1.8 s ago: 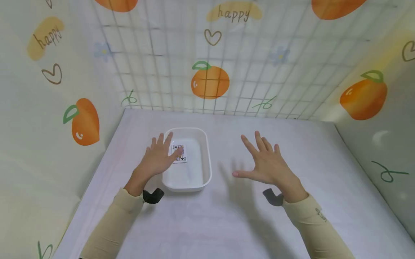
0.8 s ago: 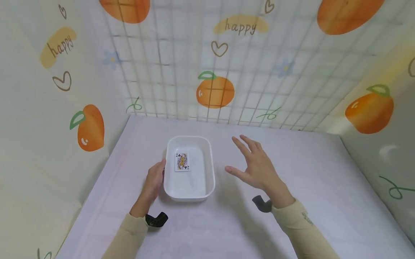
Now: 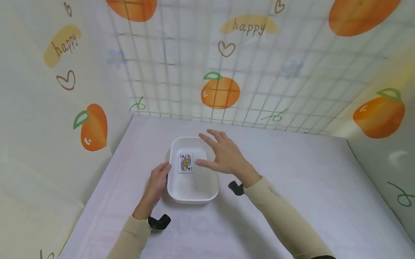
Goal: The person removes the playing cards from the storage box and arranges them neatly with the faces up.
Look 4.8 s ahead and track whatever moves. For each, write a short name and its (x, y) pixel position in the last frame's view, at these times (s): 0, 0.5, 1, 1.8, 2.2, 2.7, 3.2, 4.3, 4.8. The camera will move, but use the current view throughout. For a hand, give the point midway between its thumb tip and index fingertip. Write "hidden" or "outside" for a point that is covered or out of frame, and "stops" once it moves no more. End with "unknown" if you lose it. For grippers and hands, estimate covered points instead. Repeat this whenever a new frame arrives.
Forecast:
queen of spades playing card: (186, 163) (186, 163) (186, 163) (185, 163) (184, 163) (184, 162) (185, 156) (220, 145) (234, 153)
right hand: (212, 148) (199, 156) (194, 159) (198, 162) (199, 164) (199, 164) (200, 157) (233, 148) (246, 155)

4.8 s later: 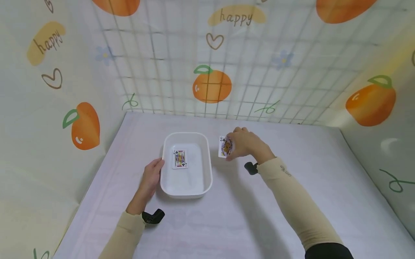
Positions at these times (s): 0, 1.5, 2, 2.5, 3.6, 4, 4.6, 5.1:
queen of spades playing card: (226, 147) (219, 165) stops
right hand: (239, 148) (231, 164) (230, 165) (230, 165) (231, 147) (227, 144) (214, 145) (204, 146)

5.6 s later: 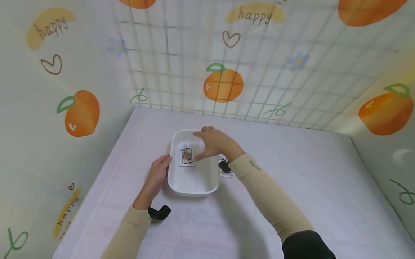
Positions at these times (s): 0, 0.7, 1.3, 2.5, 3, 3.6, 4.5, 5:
right hand: (207, 145) (200, 152) (198, 154) (196, 154) (197, 155) (197, 155) (198, 154) (201, 152)

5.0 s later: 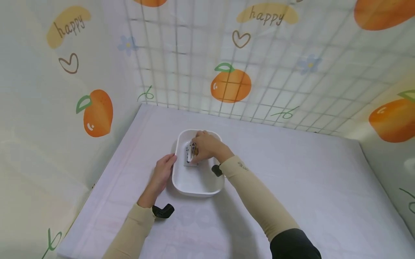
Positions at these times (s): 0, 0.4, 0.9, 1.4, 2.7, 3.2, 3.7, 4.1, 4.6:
black king playing card: (195, 151) (198, 150) (206, 148) (218, 146) (246, 153) (248, 159) (248, 165) stops
right hand: (205, 152) (210, 151) (217, 150) (228, 148) (257, 155) (259, 160) (259, 166) (257, 168) (256, 169)

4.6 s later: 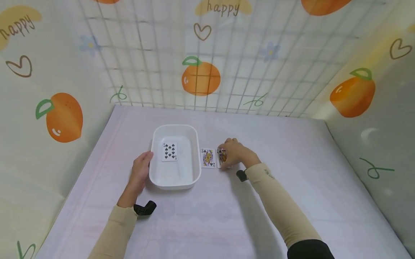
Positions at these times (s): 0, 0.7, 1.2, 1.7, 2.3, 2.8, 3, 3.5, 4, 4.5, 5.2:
right hand: (232, 157) (232, 154) (229, 144) (221, 138) (206, 135) (198, 136) (194, 136) (186, 136) (181, 138) (178, 140) (175, 143)

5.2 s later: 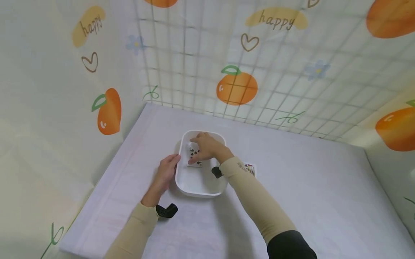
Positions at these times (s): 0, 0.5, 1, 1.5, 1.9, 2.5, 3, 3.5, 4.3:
eight of spades playing card: (195, 156) (195, 156) (195, 156) (194, 157) (194, 156) (195, 154) (197, 153) (201, 152) (212, 148)
right hand: (203, 150) (203, 153) (203, 155) (203, 155) (203, 155) (204, 154) (207, 153) (211, 152) (223, 149)

